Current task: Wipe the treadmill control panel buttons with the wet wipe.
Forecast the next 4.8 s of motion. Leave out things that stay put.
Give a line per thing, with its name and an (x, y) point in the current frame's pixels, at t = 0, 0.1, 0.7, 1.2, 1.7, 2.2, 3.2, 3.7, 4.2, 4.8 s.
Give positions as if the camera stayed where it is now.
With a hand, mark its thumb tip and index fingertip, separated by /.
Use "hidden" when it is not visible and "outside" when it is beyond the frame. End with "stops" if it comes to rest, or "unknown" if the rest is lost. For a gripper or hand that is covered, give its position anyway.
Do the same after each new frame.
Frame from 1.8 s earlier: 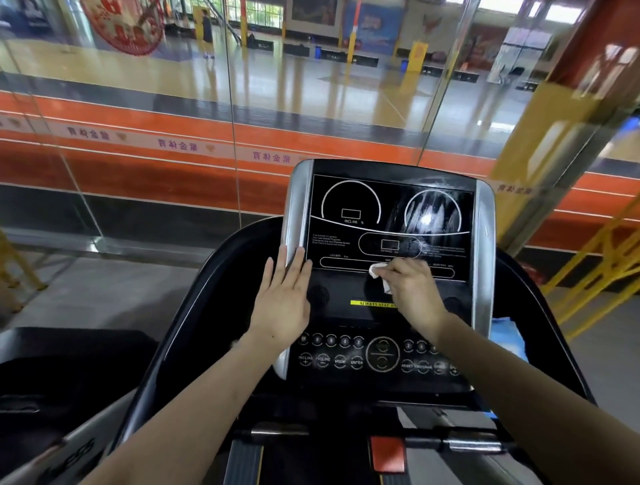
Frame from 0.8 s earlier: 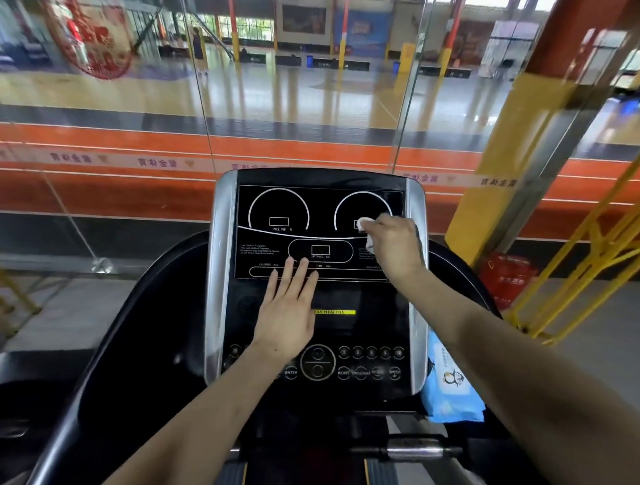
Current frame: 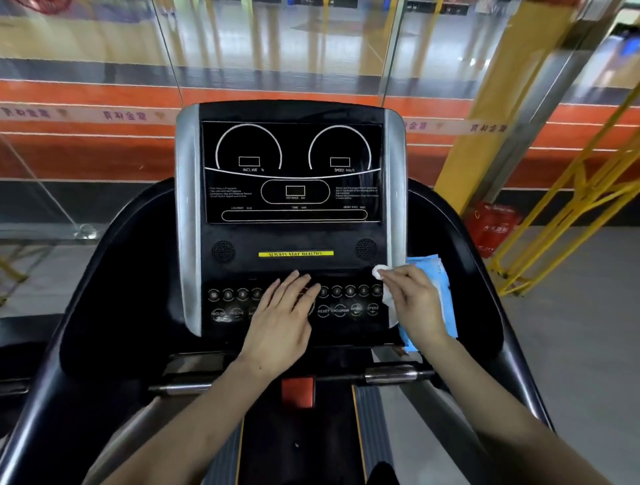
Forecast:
white wet wipe: (384, 282) (388, 291) (369, 317) (363, 319) (361, 319) (340, 320) (312, 308) (313, 293) (289, 292) (256, 292)
left hand: (301, 317)/(313, 282) (308, 327)/(321, 295) (315, 358)/(324, 328) (314, 367)/(323, 338) (313, 362)/(321, 335) (297, 366)/(304, 337) (256, 359)/(266, 327) (220, 350)/(225, 316) (194, 354)/(190, 309) (181, 357)/(182, 310)
right hand: (388, 282)/(381, 271) (393, 294)/(386, 281) (386, 323)/(371, 314) (382, 328)/(365, 317) (380, 328)/(363, 316) (359, 328)/(340, 319) (328, 316)/(312, 304) (318, 300)/(313, 292) (293, 304)/(285, 292) (265, 307)/(259, 293)

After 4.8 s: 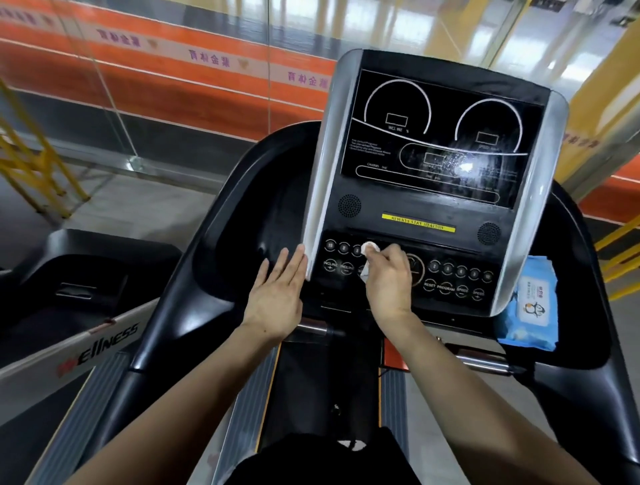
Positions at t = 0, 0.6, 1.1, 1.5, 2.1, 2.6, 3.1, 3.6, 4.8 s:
white wet wipe: (368, 252) (330, 238) (325, 258) (350, 271) (341, 267) (364, 280) (388, 284) (447, 307) (466, 300)
left hand: (294, 295)/(302, 252) (292, 295)/(302, 252) (296, 295)/(302, 254) (309, 292)/(303, 257) (315, 292)/(305, 257) (322, 297)/(310, 260) (345, 305)/(343, 266) (418, 306)/(407, 296) (447, 280)/(448, 255)
right hand: (374, 267)/(372, 253) (346, 256)/(333, 244) (340, 274)/(327, 261) (351, 284)/(347, 273) (345, 275)/(346, 268) (371, 288)/(365, 284) (393, 293)/(392, 286) (451, 302)/(450, 296) (472, 308)/(469, 307)

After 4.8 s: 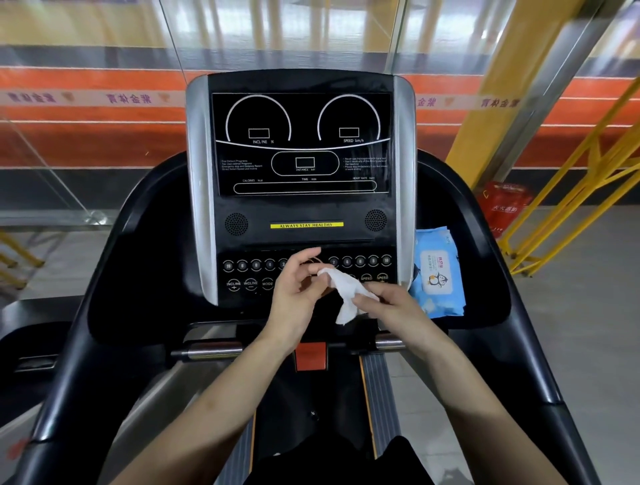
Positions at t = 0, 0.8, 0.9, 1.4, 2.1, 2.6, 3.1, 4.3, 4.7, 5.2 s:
white wet wipe: (346, 292) (344, 297) (344, 298) (342, 317) (343, 320) (361, 312) (389, 261) (343, 276) (344, 280) (361, 275)
left hand: (325, 276)/(321, 253) (324, 286)/(331, 269) (326, 291)/(334, 274) (332, 295)/(341, 293) (343, 296)/(338, 283) (356, 312)/(357, 313) (335, 305)/(344, 301) (293, 320)/(302, 303) (287, 324)/(292, 304) (274, 327)/(278, 305)
right hand: (354, 298)/(348, 298) (356, 284)/(350, 271) (359, 283)/(348, 275) (339, 308)/(338, 293) (353, 317)/(348, 292) (366, 313)/(361, 307) (396, 277)/(389, 262) (335, 318)/(347, 287) (337, 319)/(347, 291) (343, 313)/(360, 285)

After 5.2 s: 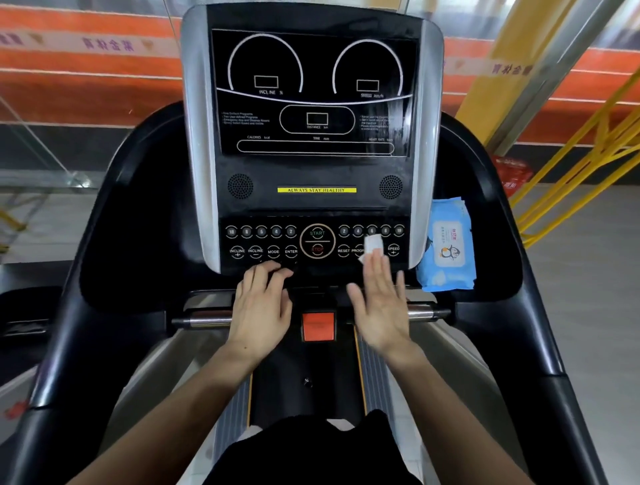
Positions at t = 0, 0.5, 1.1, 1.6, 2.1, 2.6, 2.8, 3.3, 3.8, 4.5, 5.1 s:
white wet wipe: (373, 245) (320, 239) (244, 257) (238, 254) (227, 245) (224, 259) (229, 261) (230, 261) (299, 266) (279, 265) (363, 262)
left hand: (281, 297)/(285, 274) (235, 300)/(228, 265) (213, 302)/(207, 259) (196, 306)/(193, 261) (200, 303)/(196, 257) (194, 303)/(196, 258) (191, 303)/(193, 257) (205, 309)/(208, 262) (221, 314)/(221, 269) (236, 312)/(236, 267) (303, 301)/(313, 255)
right hand: (353, 284)/(371, 256) (310, 283)/(321, 250) (260, 299)/(256, 263) (258, 295)/(251, 258) (266, 270)/(238, 251) (229, 273)/(224, 267) (232, 275)/(228, 270) (230, 280)/(231, 277) (298, 278)/(296, 277) (280, 279)/(274, 274) (364, 278)/(358, 273)

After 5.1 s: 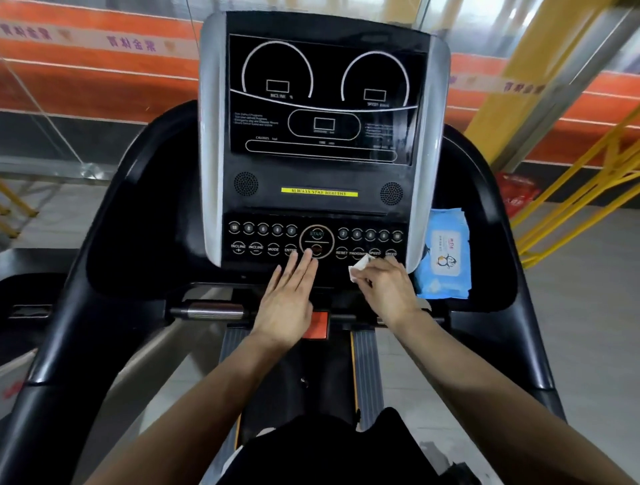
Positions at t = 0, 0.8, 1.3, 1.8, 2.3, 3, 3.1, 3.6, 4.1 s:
white wet wipe: (360, 265) (402, 224) (389, 241) (299, 218) (361, 221) (225, 213) (224, 221) (269, 261) (381, 334)
left hand: (299, 299)/(312, 255) (336, 297)/(341, 259) (319, 294)/(324, 257) (265, 284)/(266, 245) (251, 280)/(255, 243) (206, 282)/(203, 240) (204, 285)/(201, 244) (223, 302)/(225, 263) (313, 347)/(326, 307)
right hand: (361, 280)/(355, 275) (408, 246)/(400, 245) (385, 254)/(381, 250) (308, 238)/(302, 232) (369, 232)/(363, 222) (242, 236)/(231, 221) (241, 243)/(228, 227) (269, 272)/(267, 273) (378, 349)/(374, 337)

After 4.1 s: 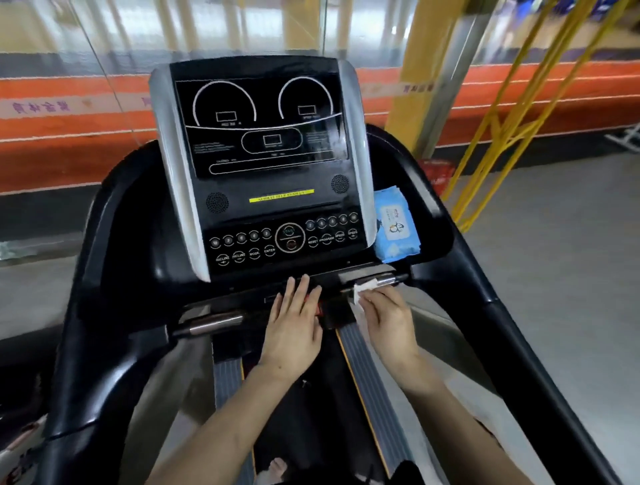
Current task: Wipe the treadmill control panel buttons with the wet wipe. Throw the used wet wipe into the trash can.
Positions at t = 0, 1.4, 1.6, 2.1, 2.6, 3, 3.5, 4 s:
white wet wipe: (364, 290) outside outside outside outside outside outside outside
left hand: (314, 318)/(315, 283) outside outside outside outside outside outside outside
right hand: (365, 301)/(359, 294) outside outside outside outside outside outside outside

